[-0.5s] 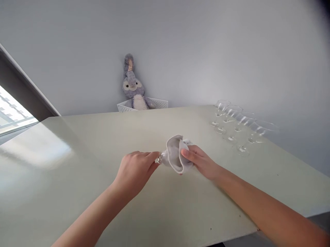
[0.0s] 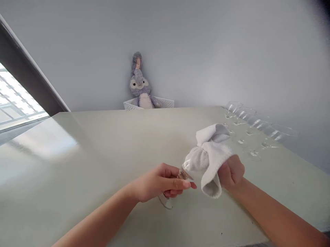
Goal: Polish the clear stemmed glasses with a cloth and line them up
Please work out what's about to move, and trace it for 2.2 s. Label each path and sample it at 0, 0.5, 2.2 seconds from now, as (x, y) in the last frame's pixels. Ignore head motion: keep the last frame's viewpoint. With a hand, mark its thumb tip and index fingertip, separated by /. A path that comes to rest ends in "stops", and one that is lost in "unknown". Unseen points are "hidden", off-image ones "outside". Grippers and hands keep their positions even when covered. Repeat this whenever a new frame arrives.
clear stemmed glass: (186, 171) (175, 157) (166, 153)
left hand: (190, 182)/(184, 192) (164, 160)/(167, 155) (157, 154)/(163, 153)

